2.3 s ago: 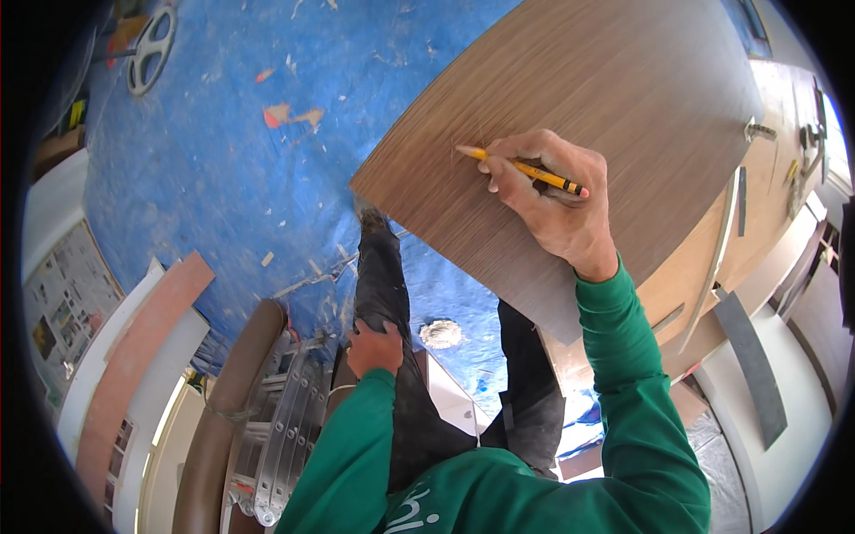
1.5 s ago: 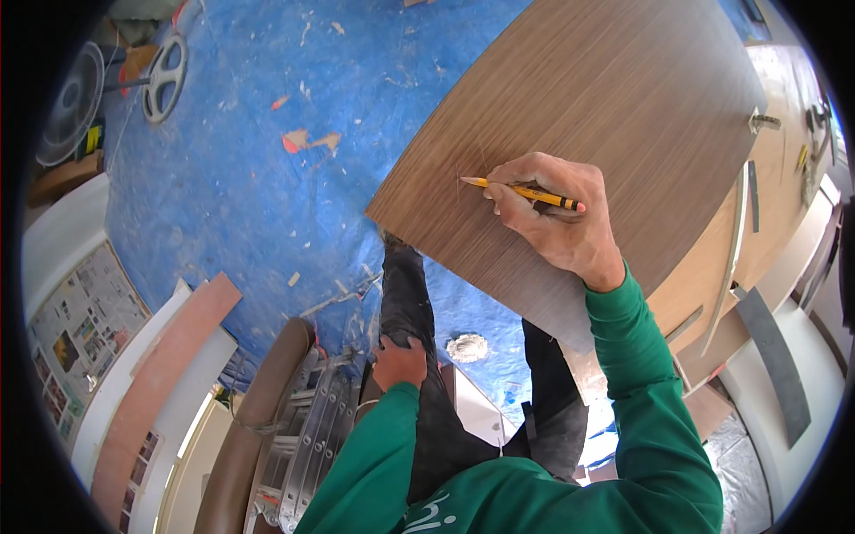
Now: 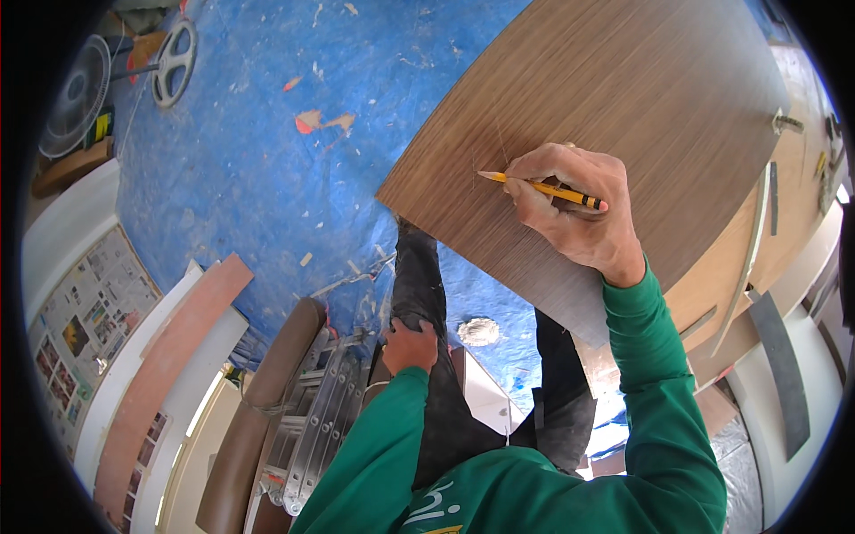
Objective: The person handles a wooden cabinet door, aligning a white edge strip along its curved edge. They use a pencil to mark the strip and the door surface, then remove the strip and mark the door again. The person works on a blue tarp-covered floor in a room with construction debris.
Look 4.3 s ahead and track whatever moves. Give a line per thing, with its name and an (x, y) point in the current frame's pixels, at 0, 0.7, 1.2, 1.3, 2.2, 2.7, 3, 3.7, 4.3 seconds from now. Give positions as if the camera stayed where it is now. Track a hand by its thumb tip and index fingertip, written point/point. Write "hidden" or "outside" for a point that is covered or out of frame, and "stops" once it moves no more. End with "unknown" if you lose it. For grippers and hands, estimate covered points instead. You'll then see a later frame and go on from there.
yellow pencil: (542, 188) (541, 199) (542, 193) (544, 187) (571, 113) (571, 115) (573, 119) (572, 128) (573, 139)
right hand: (516, 193)/(521, 184) (520, 201)/(522, 192) (516, 193)/(521, 184) (515, 190)/(519, 182) (540, 118)/(545, 104) (542, 119)/(548, 107) (544, 124)/(549, 114) (547, 132)/(550, 122) (549, 144)/(557, 135)

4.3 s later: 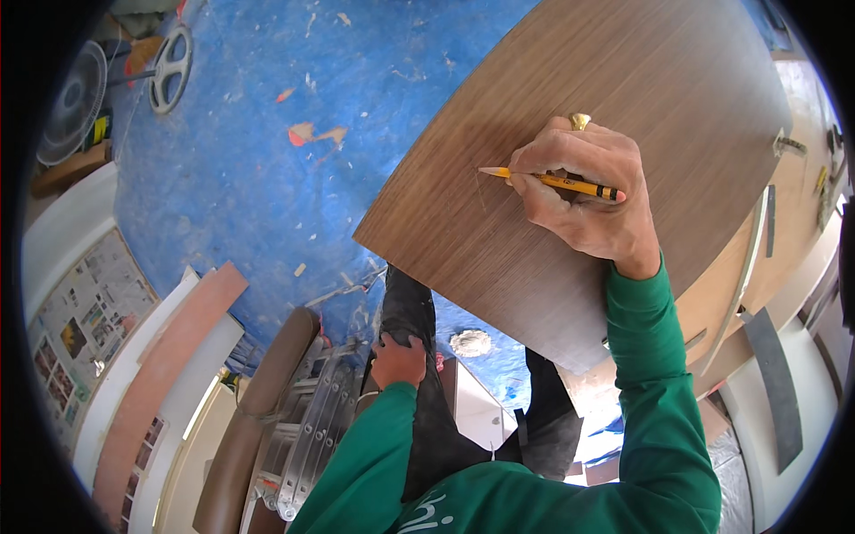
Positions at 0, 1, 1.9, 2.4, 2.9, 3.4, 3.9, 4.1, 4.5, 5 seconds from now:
brown wooden cabinet door with hinges: (612, 155) (612, 155) (612, 155) (612, 155) (612, 155) (612, 155) (612, 155) (612, 155) (612, 155) (633, 189)
yellow pencil: (553, 180) (553, 203) (554, 208) (553, 213) (536, 211) (526, 229) (685, 170) (668, 198) (678, 197) (658, 190)
left hand: (413, 339)/(382, 336) (413, 338)/(383, 336) (415, 336)/(382, 333) (414, 337)/(382, 335) (412, 338)/(381, 335) (416, 339)/(387, 339) (408, 334)/(378, 329) (388, 318)/(364, 319) (344, 173)/(356, 177) (476, 221)/(366, 164)
right hand: (527, 185)/(535, 177) (531, 215)/(539, 206) (533, 223)/(538, 213) (536, 228)/(541, 216) (512, 216)/(513, 200) (506, 237)/(502, 227) (652, 149)/(665, 124) (631, 188)/(651, 164) (649, 177)/(675, 164) (634, 175)/(661, 163)

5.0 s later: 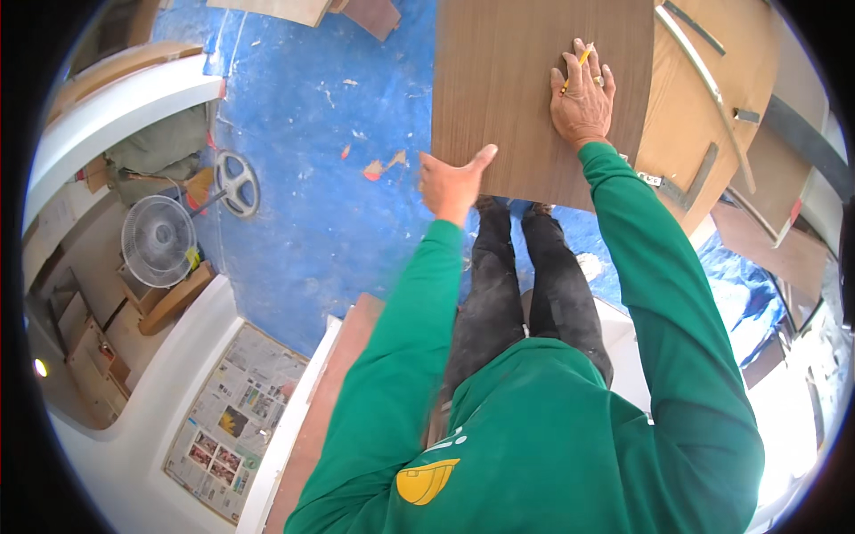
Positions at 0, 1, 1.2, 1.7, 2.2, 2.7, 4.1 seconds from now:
yellow pencil: (577, 69) (576, 85) (521, 112) (501, 109) (494, 107) (485, 96) (492, 128)
left hand: (492, 151)/(423, 156) (445, 157)/(447, 160) stops
right hand: (557, 72)/(566, 54) (551, 69)/(551, 49) (506, 114)/(504, 119) (488, 122)/(493, 124) (484, 118)/(486, 122) (472, 106)/(477, 108) (478, 138)/(482, 139)

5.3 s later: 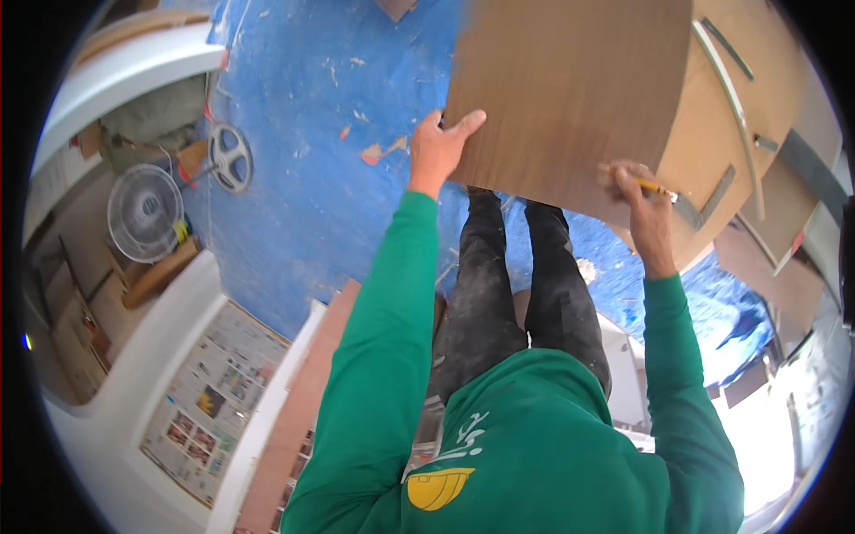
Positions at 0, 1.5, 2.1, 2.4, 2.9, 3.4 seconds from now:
brown wooden cabinet door with hinges: (572, 88) (554, 42) (540, 42) (543, 36) (532, 34) (525, 42)
yellow pencil: (641, 183) (506, 185) (455, 182) (483, 191) (486, 215) (463, 220)
left hand: (473, 113)/(447, 118) outside outside outside outside/(428, 15) outside
right hand: (621, 168)/(609, 168) (515, 165)/(510, 159) (470, 162)/(468, 156) (503, 175)/(496, 167) (504, 188)/(503, 184) (483, 182)/(495, 182)

